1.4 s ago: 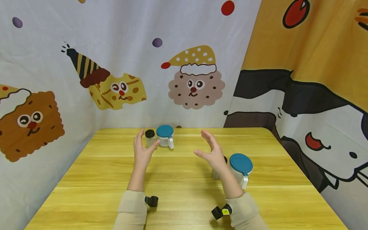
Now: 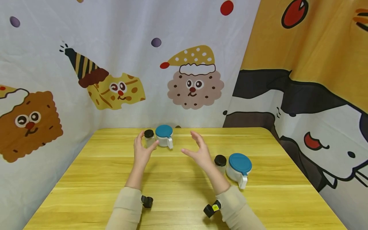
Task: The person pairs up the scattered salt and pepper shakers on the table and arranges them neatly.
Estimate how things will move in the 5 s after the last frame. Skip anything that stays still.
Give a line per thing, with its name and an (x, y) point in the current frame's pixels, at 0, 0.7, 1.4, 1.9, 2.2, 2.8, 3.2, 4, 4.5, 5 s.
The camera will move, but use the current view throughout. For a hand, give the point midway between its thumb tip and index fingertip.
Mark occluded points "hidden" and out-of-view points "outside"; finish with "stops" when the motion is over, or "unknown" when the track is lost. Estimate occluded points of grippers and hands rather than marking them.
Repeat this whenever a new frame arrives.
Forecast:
right hand: (187, 140) (183, 139) (179, 138) (177, 137) (176, 137) (174, 134) (174, 134) (173, 134) (171, 132) (169, 131)

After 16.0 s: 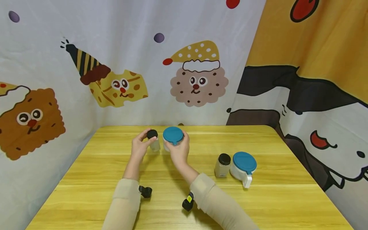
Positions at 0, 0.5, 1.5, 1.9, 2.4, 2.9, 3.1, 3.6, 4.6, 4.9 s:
small clear shaker with black cap: (154, 141) (155, 141) (157, 146) (158, 147) (158, 149) (157, 153) (157, 154) (156, 156) (158, 160) (158, 160)
white seasoning pot with blue lid: (173, 139) (175, 141) (178, 147) (179, 148) (180, 151) (180, 154) (180, 156) (181, 158) (180, 162) (180, 162)
left hand: (154, 133) (155, 134) (158, 139) (158, 140) (159, 142) (158, 146) (158, 147) (157, 149) (158, 153) (159, 154)
right hand: (174, 135) (176, 136) (180, 143) (181, 145) (182, 148) (182, 151) (182, 153) (182, 155) (181, 160) (181, 161)

